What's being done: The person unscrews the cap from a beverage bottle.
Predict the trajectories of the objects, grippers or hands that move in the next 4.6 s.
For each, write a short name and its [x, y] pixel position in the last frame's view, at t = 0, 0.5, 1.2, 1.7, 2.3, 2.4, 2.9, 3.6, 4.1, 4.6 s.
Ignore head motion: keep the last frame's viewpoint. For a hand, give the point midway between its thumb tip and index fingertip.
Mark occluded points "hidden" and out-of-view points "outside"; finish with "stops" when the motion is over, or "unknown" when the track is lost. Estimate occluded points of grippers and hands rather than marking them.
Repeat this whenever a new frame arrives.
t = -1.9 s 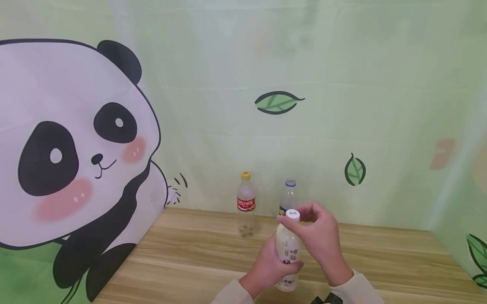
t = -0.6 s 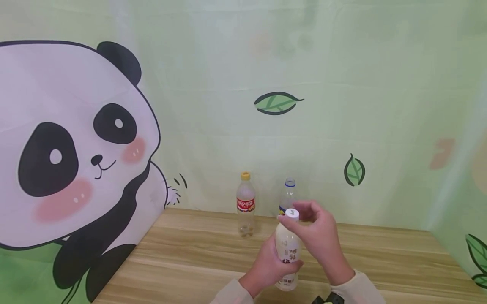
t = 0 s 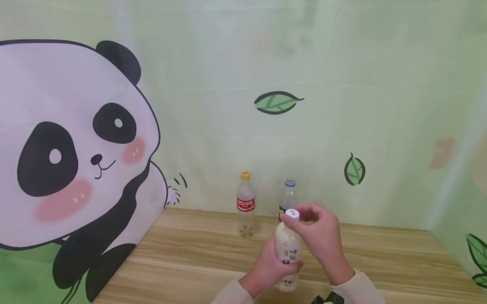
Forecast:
cream-white drink bottle: [288, 254] [287, 254] [288, 255] [288, 256] [289, 255] [291, 254] [298, 249] [317, 232] [321, 221] [324, 217]
white bottle cap: [292, 215] [292, 214] [293, 216] [293, 214] [295, 214] [296, 213] [308, 216] [326, 251] [327, 270] [324, 271]
left hand: [293, 241] [292, 241] [293, 242] [293, 242] [294, 241] [296, 241] [302, 232] [314, 222] [317, 214] [319, 211]
right hand: [281, 209] [280, 208] [281, 210] [281, 209] [282, 208] [284, 207] [296, 210] [312, 244] [314, 261] [312, 262]

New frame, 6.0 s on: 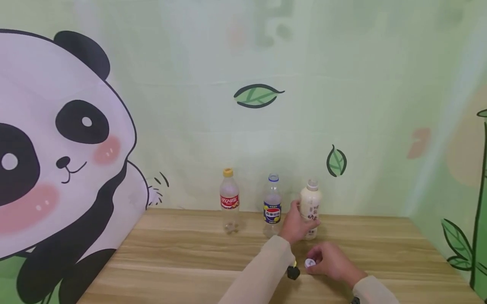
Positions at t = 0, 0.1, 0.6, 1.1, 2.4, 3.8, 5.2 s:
left hand: [302, 206] [301, 207] [297, 215] [293, 221] [244, 220] [232, 190] [234, 192]
right hand: [299, 257] [299, 257] [299, 254] [302, 244] [261, 229] [229, 170] [223, 170]

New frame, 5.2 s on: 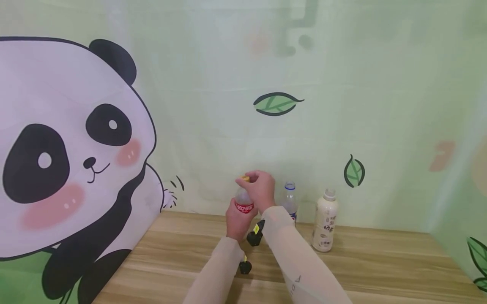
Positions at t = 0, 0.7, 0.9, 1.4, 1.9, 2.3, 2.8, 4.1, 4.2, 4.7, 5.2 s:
clear cola bottle with red label: [244, 207] [245, 207] [244, 207] [245, 207] [245, 211] [250, 214] [263, 225] [287, 250] stops
yellow bottle cap: [246, 179] [246, 179] [246, 179] [246, 179] [246, 180] [250, 181] [265, 188] [288, 206] stops
left hand: [248, 198] [248, 198] [248, 198] [248, 200] [250, 202] [254, 204] [268, 213] [292, 235] stops
right hand: [239, 175] [239, 176] [238, 176] [238, 176] [238, 178] [241, 179] [254, 187] [276, 203] stops

